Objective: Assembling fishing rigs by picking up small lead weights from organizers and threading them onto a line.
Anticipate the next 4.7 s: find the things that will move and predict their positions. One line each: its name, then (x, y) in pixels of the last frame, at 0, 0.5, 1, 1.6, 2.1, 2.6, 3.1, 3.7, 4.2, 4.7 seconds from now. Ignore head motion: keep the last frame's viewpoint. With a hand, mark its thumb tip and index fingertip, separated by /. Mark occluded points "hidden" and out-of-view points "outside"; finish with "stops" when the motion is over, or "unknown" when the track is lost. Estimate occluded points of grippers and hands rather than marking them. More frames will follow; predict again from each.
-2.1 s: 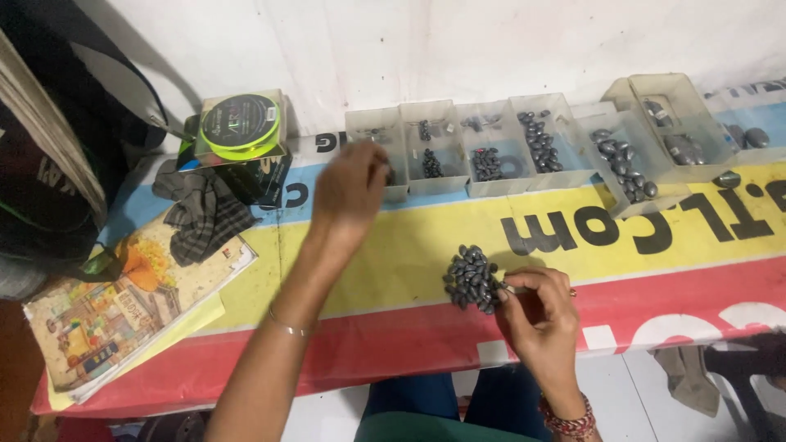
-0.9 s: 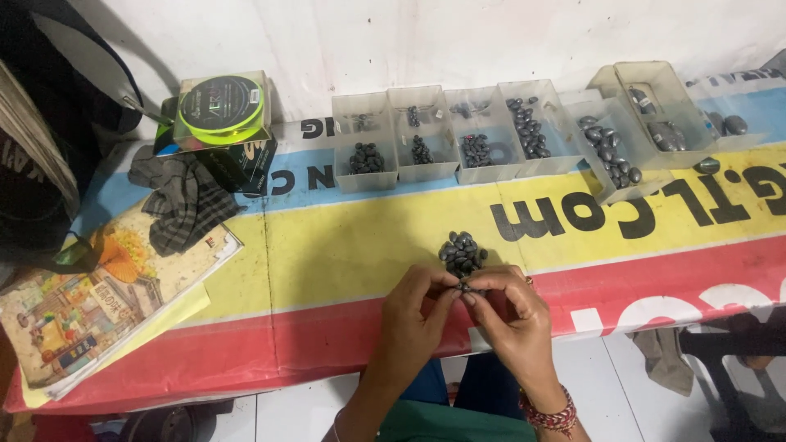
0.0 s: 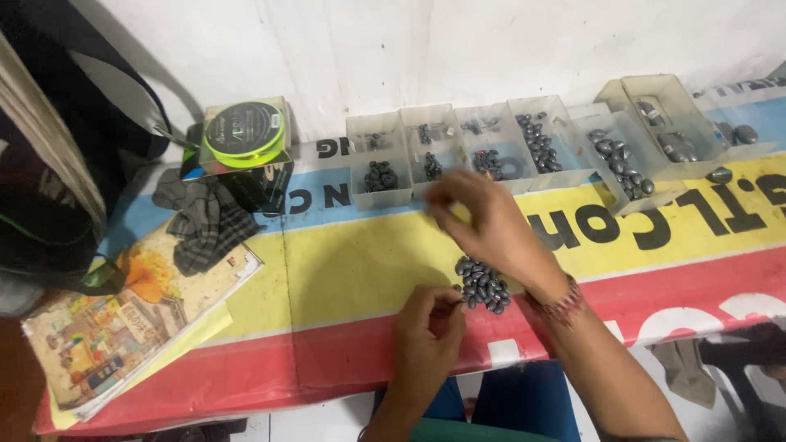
small oval lead weight: (462, 301) (457, 291) (463, 298) (462, 300) (456, 301) (432, 290) (451, 292) (452, 294) (456, 296) (460, 293)
left hand: (465, 307)/(460, 297) (455, 299)/(450, 294) (464, 305)/(462, 298) (462, 305)/(460, 299) (454, 307)/(453, 301) (432, 297)/(430, 291) (449, 299)/(446, 291) (453, 300)/(452, 291) (454, 300)/(455, 294) (454, 292)/(454, 285)
right hand: (431, 207)/(430, 208) (461, 272)/(461, 267) (480, 299)/(472, 291) (471, 307)/(468, 291) (464, 279)/(454, 272) (439, 212)/(433, 213) (454, 288)/(458, 291) (467, 297)/(463, 306) (468, 302)/(467, 290) (469, 305)/(472, 299)

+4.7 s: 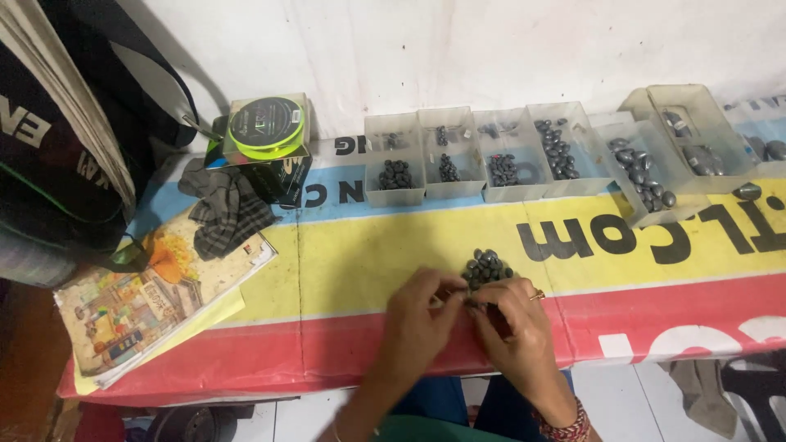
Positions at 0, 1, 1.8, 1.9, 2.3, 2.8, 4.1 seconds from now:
small oval lead weight: (473, 302) (502, 297) (488, 301) (486, 301) (505, 295) (513, 290) (484, 300)
left hand: (459, 291)/(459, 284) (463, 302)/(469, 293) (475, 307)/(479, 297) (476, 307)/(478, 300) (411, 205)/(420, 207) (460, 276)/(459, 269) (472, 303)/(478, 292)
right hand: (472, 305)/(475, 298) (497, 301)/(504, 290) (485, 305)/(486, 293) (486, 306)/(485, 295) (501, 299)/(502, 291) (513, 297)/(516, 287) (484, 306)/(482, 296)

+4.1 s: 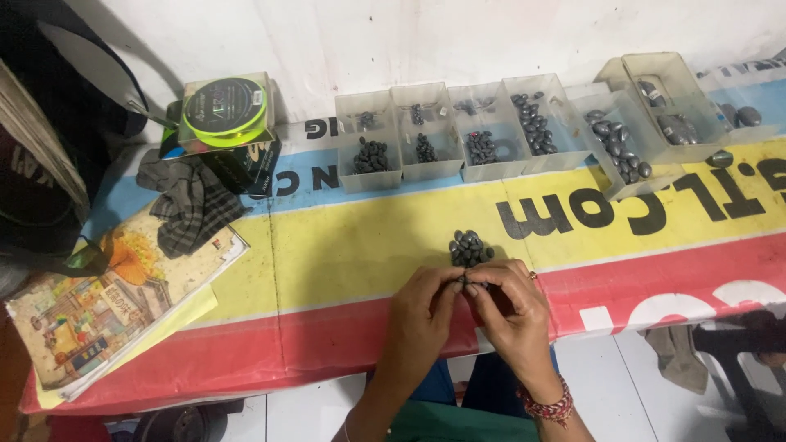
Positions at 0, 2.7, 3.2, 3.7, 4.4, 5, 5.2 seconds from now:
small oval lead weight: (469, 281) (511, 274) (513, 272) (513, 271) (515, 273) (513, 280) (517, 283)
right hand: (469, 287)/(467, 277) (511, 276)/(514, 273) (512, 275)/(514, 269) (514, 276)/(517, 271) (516, 276)/(520, 272) (516, 285)/(512, 276) (514, 287)/(514, 275)

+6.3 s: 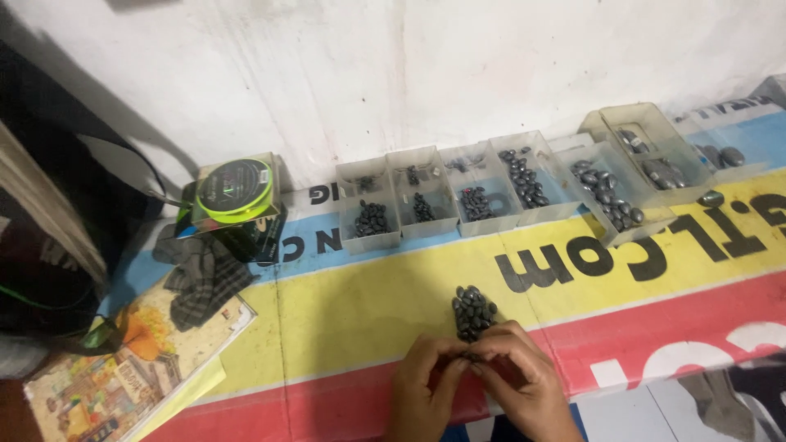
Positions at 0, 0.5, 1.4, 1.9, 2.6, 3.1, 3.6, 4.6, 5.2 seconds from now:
small oval lead weight: (474, 359) (511, 332) (502, 343) (485, 356) hidden hidden hidden hidden hidden
small oval lead weight: hidden hidden (468, 337) (476, 356) (451, 369) (449, 365) (458, 353) stops
left hand: (462, 358)/(465, 352) (368, 231)/(372, 223) (464, 343)/(466, 334) (472, 361)/(471, 355) (450, 375)/(447, 372) (447, 370)/(444, 368) (454, 359)/(455, 352) stops
right hand: (477, 362)/(473, 351) (509, 341)/(506, 327) (502, 351)/(498, 337) (489, 359)/(485, 349) (398, 219)/(389, 218) (465, 294)/(456, 289) (466, 296)/(458, 297) (463, 353)/(456, 348) (467, 349)/(460, 343)

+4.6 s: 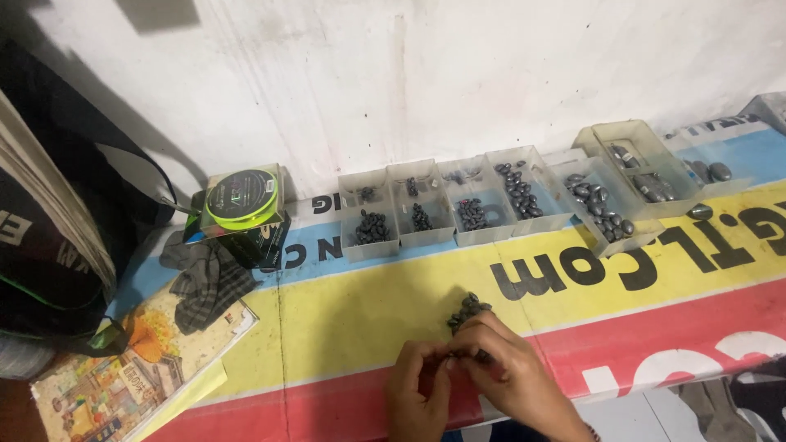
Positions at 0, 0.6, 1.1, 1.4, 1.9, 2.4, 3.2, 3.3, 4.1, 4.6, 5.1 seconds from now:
small oval lead weight: (450, 355) (452, 354) (449, 355) (437, 349) (451, 355) (456, 358) (458, 361) (457, 361) (466, 369) (475, 373) (479, 375)
small oval lead weight: hidden hidden hidden hidden hidden (474, 345) (467, 356) (468, 353) (473, 364) (482, 368) (497, 374)
left hand: (446, 359)/(449, 352) (446, 361)/(449, 354) (446, 358)/(447, 359) (436, 356)/(437, 347) (447, 360)/(450, 352) (452, 363)/(456, 355) (455, 366)/(457, 358) (454, 366)/(458, 357) (466, 374)/(465, 366) (476, 377)/(472, 369) (479, 379)/(479, 371)
right hand: (457, 357)/(449, 352) (461, 353)/(454, 347) (407, 245)/(396, 244) (407, 229)/(397, 228) (483, 299)/(465, 297) (484, 349)/(475, 345) (472, 362)/(465, 344) (474, 360)/(468, 343) (472, 371)/(471, 359) (482, 374)/(483, 363) (501, 382)/(504, 374)

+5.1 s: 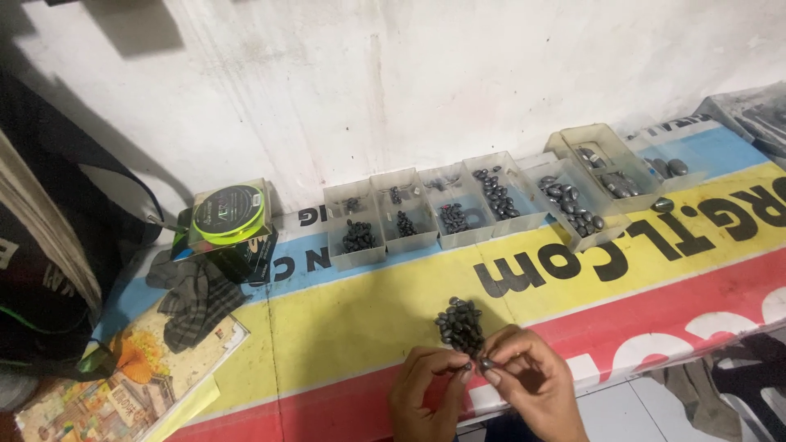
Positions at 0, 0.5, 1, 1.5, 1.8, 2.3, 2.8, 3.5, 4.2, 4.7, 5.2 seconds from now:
small oval lead weight: (467, 366) (491, 394) hidden hidden hidden hidden hidden hidden hidden hidden hidden
small oval lead weight: (484, 365) (503, 401) (502, 350) (507, 337) (507, 340) (504, 340) (470, 357) (485, 346) (493, 342) (485, 346) (480, 354)
left hand: (468, 370)/(467, 362) (492, 392)/(494, 388) (428, 332)/(429, 327) (411, 273)/(414, 270) (440, 331)/(447, 321) (439, 340)/(440, 331) (459, 367)/(460, 356) (404, 297)/(406, 294) (441, 314)/(443, 315) (438, 327)/(440, 321) (473, 360)/(472, 359)
right hand: (488, 372)/(491, 364) (501, 407)/(500, 392) (500, 361)/(500, 352) (505, 346)/(505, 337) (505, 347)/(505, 340) (503, 347)/(502, 339) (472, 362)/(469, 353) (484, 355)/(484, 343) (493, 350)/(494, 338) (486, 353)/(485, 342) (480, 359)/(476, 346)

